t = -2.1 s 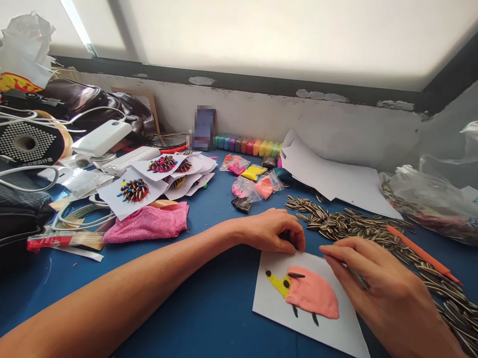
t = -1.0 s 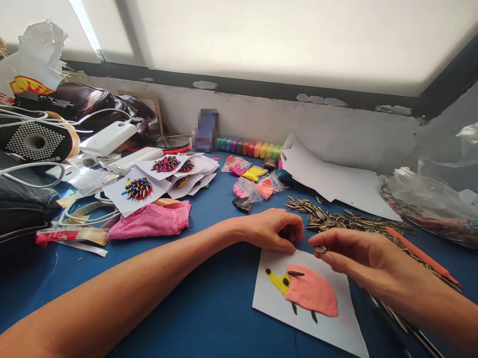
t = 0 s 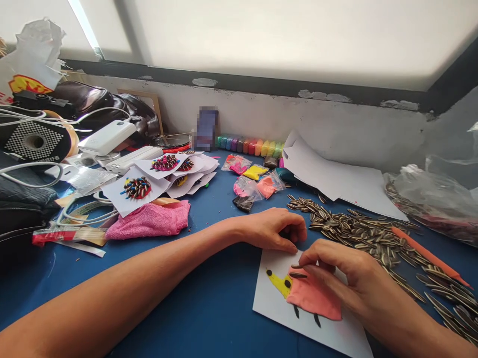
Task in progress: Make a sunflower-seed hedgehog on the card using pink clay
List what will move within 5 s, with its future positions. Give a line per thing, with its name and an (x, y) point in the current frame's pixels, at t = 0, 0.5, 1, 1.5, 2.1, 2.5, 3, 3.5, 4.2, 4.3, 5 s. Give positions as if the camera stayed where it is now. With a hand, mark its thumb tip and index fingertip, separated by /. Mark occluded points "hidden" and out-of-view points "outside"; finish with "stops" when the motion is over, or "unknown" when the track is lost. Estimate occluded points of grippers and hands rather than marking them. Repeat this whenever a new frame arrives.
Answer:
right hand: (305, 262)/(301, 274) (303, 263)/(296, 273) (304, 266)/(296, 278) (306, 267)/(295, 276) (325, 231)/(316, 231) (319, 228)/(315, 233) (328, 251)/(323, 258) (318, 250)/(317, 259) (308, 259)/(298, 267) (307, 260)/(298, 270) (304, 263)/(295, 279)

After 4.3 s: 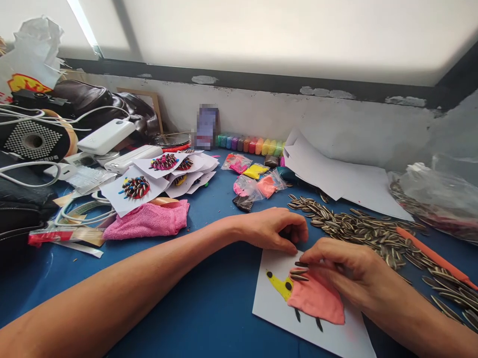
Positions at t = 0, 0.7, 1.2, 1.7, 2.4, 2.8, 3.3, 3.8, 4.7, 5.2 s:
striped sunflower seed: hidden hidden hidden hidden hidden (314, 290) (303, 285) (300, 283) (300, 283) (304, 284)
right hand: (309, 262)/(299, 271) (305, 265)/(296, 281) (311, 267)/(296, 277) (347, 236)/(338, 239) (340, 243)/(338, 250) (329, 304)/(312, 296) (312, 298)/(296, 288) (311, 296)/(299, 294) (312, 295)/(300, 295) (344, 278)/(335, 276)

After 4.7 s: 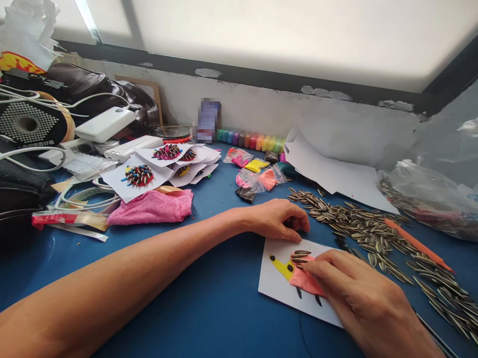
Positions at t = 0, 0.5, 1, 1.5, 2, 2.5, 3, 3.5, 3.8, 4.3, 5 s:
striped sunflower seed: hidden hidden hidden hidden (351, 247) (330, 279) (329, 284) (334, 264) (329, 263) (301, 269) (300, 269)
right hand: (314, 273)/(302, 274) (343, 256)/(334, 256) (343, 231)/(334, 233) (346, 230)/(341, 236) (359, 247)/(350, 248) (335, 279)/(326, 274) (344, 281)/(333, 284) (347, 263)/(340, 268) (343, 275)/(333, 270) (314, 283)/(300, 274) (312, 277)/(298, 271)

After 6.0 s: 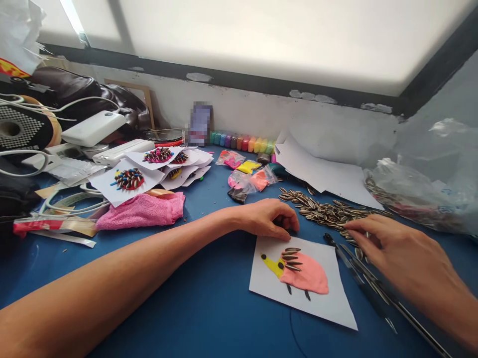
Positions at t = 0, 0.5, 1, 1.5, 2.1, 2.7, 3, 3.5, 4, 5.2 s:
striped sunflower seed: hidden hidden (327, 258) (295, 272) stops
striped sunflower seed: hidden hidden hidden hidden hidden hidden hidden hidden (321, 252) (289, 274)
right hand: (351, 226)/(345, 231) (332, 217)/(329, 224) (338, 262)/(326, 256) (308, 283)/(295, 279) (299, 282)/(288, 279) (306, 283)/(295, 277) (346, 237)/(340, 241) (323, 221)/(320, 225) (330, 263)/(319, 254) (301, 285)/(290, 282)

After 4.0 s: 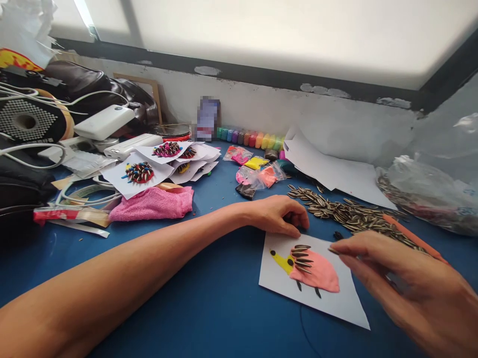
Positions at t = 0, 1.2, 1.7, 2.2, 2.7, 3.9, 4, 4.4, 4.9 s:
striped sunflower seed: (334, 251) (300, 272) stops
right hand: (346, 262)/(333, 253) (314, 283)/(302, 279) (310, 284)/(301, 280) (329, 276)/(323, 274) (352, 219)/(344, 223) (359, 227)/(358, 228) unknown

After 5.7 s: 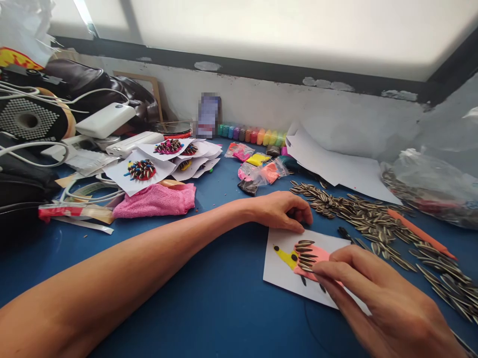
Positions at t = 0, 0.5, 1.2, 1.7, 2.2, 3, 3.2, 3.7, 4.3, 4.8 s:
striped sunflower seed: (313, 273) (307, 276) (303, 272) stops
striped sunflower seed: hidden hidden hidden hidden hidden hidden hidden (341, 211) (330, 236) (327, 234)
left hand: (302, 232)/(309, 227) (304, 232)/(310, 227) (303, 232)/(310, 226) (303, 232)/(309, 227) (304, 232)/(310, 227) (308, 232)/(310, 229) (308, 233)/(309, 232) (309, 230)/(304, 231) (306, 225)/(313, 233) (304, 226)/(311, 238)
right hand: (322, 278)/(309, 272) (320, 280)/(318, 286) (316, 278)/(315, 285) (314, 277)/(311, 282) (341, 271)/(340, 275) (352, 217)/(344, 222) (333, 210)/(325, 211) (354, 210)/(340, 212) (347, 238)/(332, 241) (342, 236)/(331, 240)

